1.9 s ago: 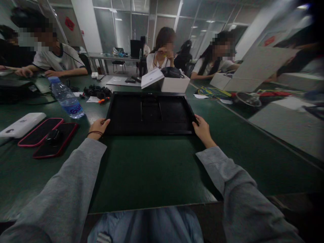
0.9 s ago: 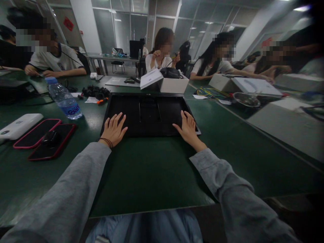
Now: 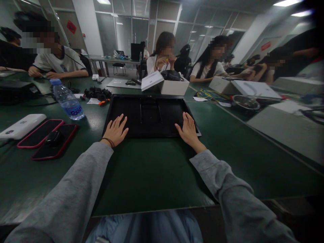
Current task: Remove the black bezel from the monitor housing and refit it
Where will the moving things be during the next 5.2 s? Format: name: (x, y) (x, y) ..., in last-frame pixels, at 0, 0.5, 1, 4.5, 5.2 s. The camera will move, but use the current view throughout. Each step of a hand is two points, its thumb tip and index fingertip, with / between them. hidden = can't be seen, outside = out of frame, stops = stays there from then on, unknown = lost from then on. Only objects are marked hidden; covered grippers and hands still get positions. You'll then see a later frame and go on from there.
black monitor bezel frame: (150, 116) (150, 116) (150, 116) (151, 101) (150, 100)
right hand: (176, 124)/(183, 112) (176, 124)/(184, 111) (190, 120)/(195, 111) (206, 114)/(208, 110) (195, 117)/(197, 118)

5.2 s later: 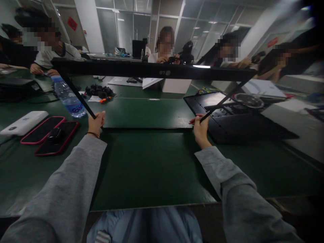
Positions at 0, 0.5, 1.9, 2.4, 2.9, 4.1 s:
black monitor bezel frame: (151, 98) (146, 93) (156, 89) (148, 103) (149, 116) (150, 118)
left hand: (105, 113)/(102, 119) (99, 113)/(97, 118) (107, 109)/(106, 118) (106, 114)/(98, 112) (109, 119)/(107, 115) (109, 123)/(111, 117)
right hand: (197, 115)/(198, 116) (190, 116)/(191, 119) (202, 113)/(202, 114) (192, 117)/(196, 113) (189, 121)/(190, 118) (191, 124)/(188, 119)

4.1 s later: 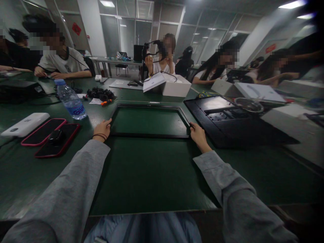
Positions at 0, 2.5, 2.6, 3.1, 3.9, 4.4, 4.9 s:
black monitor bezel frame: (150, 121) (153, 108) (153, 107) (151, 113) (149, 118) (151, 116) (150, 119)
left hand: (109, 126)/(111, 120) (122, 124)/(117, 122) (123, 125)/(118, 123) (122, 132)/(117, 129) (123, 142)/(118, 136) (123, 142)/(117, 136) (123, 135)/(118, 134)

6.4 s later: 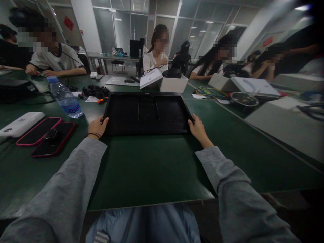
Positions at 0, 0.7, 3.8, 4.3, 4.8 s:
black monitor bezel frame: (147, 113) (147, 113) hidden (200, 86) (153, 95)
black monitor rear housing: (147, 113) (147, 113) hidden (230, 117) (230, 117)
left hand: (108, 119)/(104, 117) (121, 124)/(118, 113) (107, 121)/(101, 115) (107, 120)/(101, 114) (102, 115)/(98, 109)
right hand: (188, 120)/(191, 113) (180, 119)/(187, 109) unknown

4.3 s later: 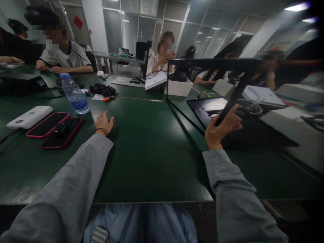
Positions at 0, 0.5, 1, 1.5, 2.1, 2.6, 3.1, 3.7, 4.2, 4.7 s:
black monitor bezel frame: (208, 91) (159, 97) (153, 110) (159, 95) (157, 93) (152, 110) (151, 118) stops
left hand: (112, 118)/(107, 112) (109, 113)/(105, 106) (110, 115)/(111, 117) (112, 113)/(111, 113) (112, 117)/(109, 109) (111, 118)/(111, 117) (113, 122)/(112, 120) (113, 122)/(112, 120) (114, 121)/(113, 117) (130, 130)/(126, 125)
right hand: (216, 118)/(234, 105) (207, 118)/(218, 109) (195, 124)/(196, 117) (202, 120)/(204, 114) (194, 122)/(196, 119) (194, 123)/(194, 122) (192, 128)/(190, 124) (192, 128)/(191, 124) (192, 128)/(190, 124) (193, 127)/(193, 122)

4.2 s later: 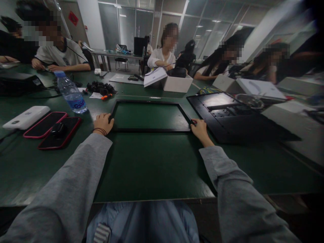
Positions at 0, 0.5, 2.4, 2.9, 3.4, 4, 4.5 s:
black monitor bezel frame: (150, 116) (151, 116) (156, 109) (162, 99) (159, 105) (157, 107) (156, 111)
black monitor rear housing: (234, 117) (234, 117) (239, 119) (194, 113) (155, 111) stops
left hand: (113, 120)/(112, 116) (128, 129)/(125, 123) (128, 125)/(121, 124) (126, 121)/(119, 119) (126, 123)/(120, 120) (128, 125)/(122, 121) (129, 129)/(124, 126)
right hand: (192, 124)/(190, 120) (193, 124)/(193, 119) (236, 138)/(260, 135) (206, 129)/(218, 120) (203, 114)/(201, 114) (200, 119)/(199, 111) (197, 122)/(198, 114)

